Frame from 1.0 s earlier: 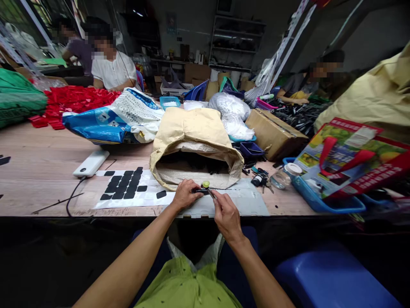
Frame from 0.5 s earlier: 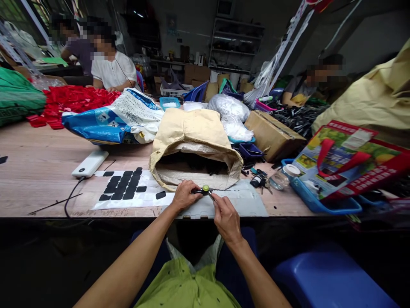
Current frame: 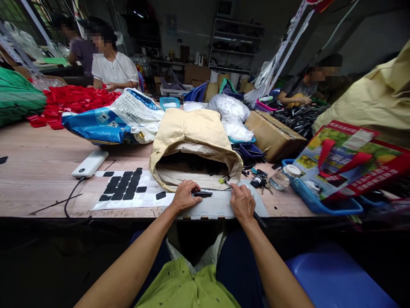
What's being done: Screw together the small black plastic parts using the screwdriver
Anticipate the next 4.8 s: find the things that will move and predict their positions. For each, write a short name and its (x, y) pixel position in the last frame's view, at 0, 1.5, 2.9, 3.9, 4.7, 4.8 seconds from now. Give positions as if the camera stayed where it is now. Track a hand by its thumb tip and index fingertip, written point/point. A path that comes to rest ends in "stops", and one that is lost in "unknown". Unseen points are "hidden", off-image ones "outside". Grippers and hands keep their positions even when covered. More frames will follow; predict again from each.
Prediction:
small yellow-headed mallet: (229, 186) (229, 187) (230, 187) (210, 196) (229, 187) (228, 186)
left hand: (200, 198)/(199, 192) (195, 238)/(194, 240) (201, 195)/(201, 190) stops
right hand: (235, 190)/(231, 184) (233, 192)/(232, 186) (232, 192)/(232, 186) (215, 200)/(209, 191) (234, 191)/(230, 184) (233, 192)/(230, 185)

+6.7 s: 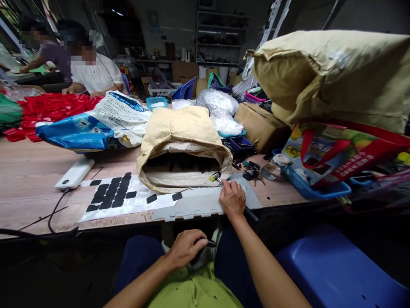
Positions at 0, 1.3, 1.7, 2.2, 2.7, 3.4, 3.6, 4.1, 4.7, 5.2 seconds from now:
small yellow-headed mallet: (221, 183) (221, 182) (221, 183) (222, 183) (221, 183) (213, 190) (206, 195) (209, 197) (221, 185) (228, 192)
left hand: (205, 238)/(207, 241) (187, 162)/(181, 165) (192, 169)/(187, 163) (182, 178)/(179, 179) (202, 197)/(200, 191) (198, 195)/(196, 191) (197, 195)/(196, 192) (197, 195)/(196, 192) stops
right hand: (225, 187)/(223, 180) (225, 187)/(223, 181) (224, 188)/(223, 181) (224, 188)/(223, 181) (224, 188)/(223, 181) (218, 192)/(213, 185) (211, 199)/(205, 190) (215, 200)/(209, 191) (226, 190)/(222, 182) (203, 197)/(206, 190)

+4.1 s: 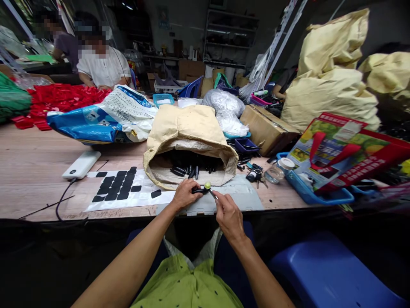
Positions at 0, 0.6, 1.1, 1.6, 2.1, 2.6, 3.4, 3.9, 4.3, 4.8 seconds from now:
small yellow-headed mallet: (215, 196) (225, 184) (233, 192) (233, 192) (233, 192) (233, 192) (226, 184) stops
small black plastic part: (201, 191) (201, 189) (203, 189) (203, 190) (204, 190) (205, 191) (202, 191) (206, 242) hidden hidden
left hand: (201, 193)/(200, 190) (201, 191)/(201, 189) (200, 190)/(202, 188) (199, 191)/(203, 189) (199, 190)/(203, 189) (201, 191)/(203, 191) (199, 185)/(196, 196) (205, 241)/(205, 242) (206, 238)/(206, 238) (189, 180)/(187, 179)
right hand: (219, 199)/(214, 190) (229, 190)/(226, 182) (207, 195)/(210, 189) (205, 192)/(209, 195) (204, 193)/(206, 192) (205, 193)/(207, 195) (225, 185)/(227, 185) stops

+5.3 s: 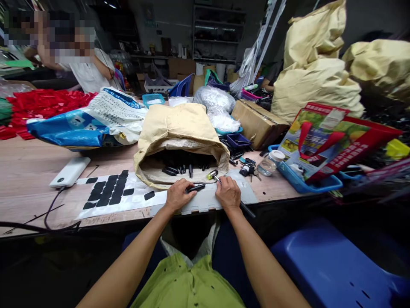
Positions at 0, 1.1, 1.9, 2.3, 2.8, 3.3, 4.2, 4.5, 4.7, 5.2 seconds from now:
small yellow-headed mallet: (218, 181) (200, 192) (225, 186) (225, 186) (225, 186) (225, 186) (218, 179) stops
left hand: (195, 191)/(194, 187) (193, 190)/(193, 187) (192, 189)/(193, 186) (194, 191)/(193, 185) (193, 190)/(193, 184) (192, 191)/(191, 190) (201, 239)/(201, 233) (194, 236)/(195, 229) (201, 237)/(206, 231) (168, 175)/(169, 172)
right hand: (220, 183)/(219, 180) (203, 192)/(198, 186) (203, 190)/(200, 182) (201, 189)/(201, 189) (201, 190)/(201, 191) (199, 193)/(200, 192) (219, 179)/(221, 180) stops

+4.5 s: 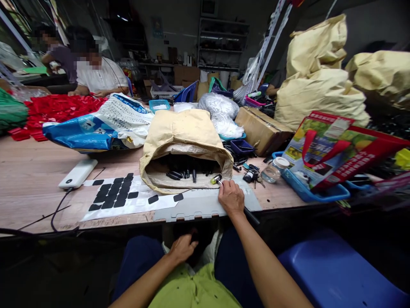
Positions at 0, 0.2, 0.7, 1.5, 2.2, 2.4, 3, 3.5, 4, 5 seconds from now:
small yellow-headed mallet: (222, 185) (222, 184) (221, 184) (224, 187) (207, 199) (210, 197) (221, 187) stops
small black plastic part: (173, 176) (173, 176) (173, 177) (197, 196) (196, 196) (199, 196) (198, 193) (198, 193) (203, 201) hidden
left hand: (195, 243)/(197, 236) (203, 245)/(208, 238) (171, 179)/(172, 177) (198, 198)/(198, 194) (199, 198)/(198, 194) (199, 197)/(198, 194) (195, 191)/(194, 199) (195, 190)/(192, 200) (200, 201)/(199, 205) (199, 176)/(193, 179)
right hand: (223, 185)/(224, 186) (223, 186)/(224, 186) (223, 186)/(224, 186) (225, 188)/(223, 184) (209, 201)/(205, 194) (212, 197)/(207, 191) (222, 189)/(221, 184) stops

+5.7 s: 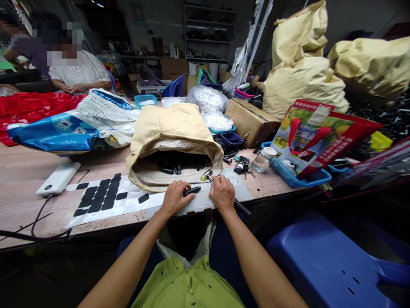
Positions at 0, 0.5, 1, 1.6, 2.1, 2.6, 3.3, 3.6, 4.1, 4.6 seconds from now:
small yellow-headed mallet: (212, 181) (207, 186) (198, 194) (213, 179) stops
small black plastic part: (167, 171) (167, 171) (167, 171) (167, 171) (167, 171) (167, 171) (167, 171) (167, 171) (177, 174) (193, 187)
left hand: (193, 193)/(190, 190) (193, 192)/(191, 189) (192, 192)/(191, 189) (187, 184)/(187, 192) (187, 184)/(186, 193) (190, 187)/(190, 191) (194, 236)/(193, 238) (189, 194)/(192, 196) (178, 178)/(177, 176) (195, 190)/(193, 186)
right hand: (214, 182)/(213, 179) (209, 188)/(206, 181) (201, 194)/(197, 190) (213, 181)/(213, 176) stops

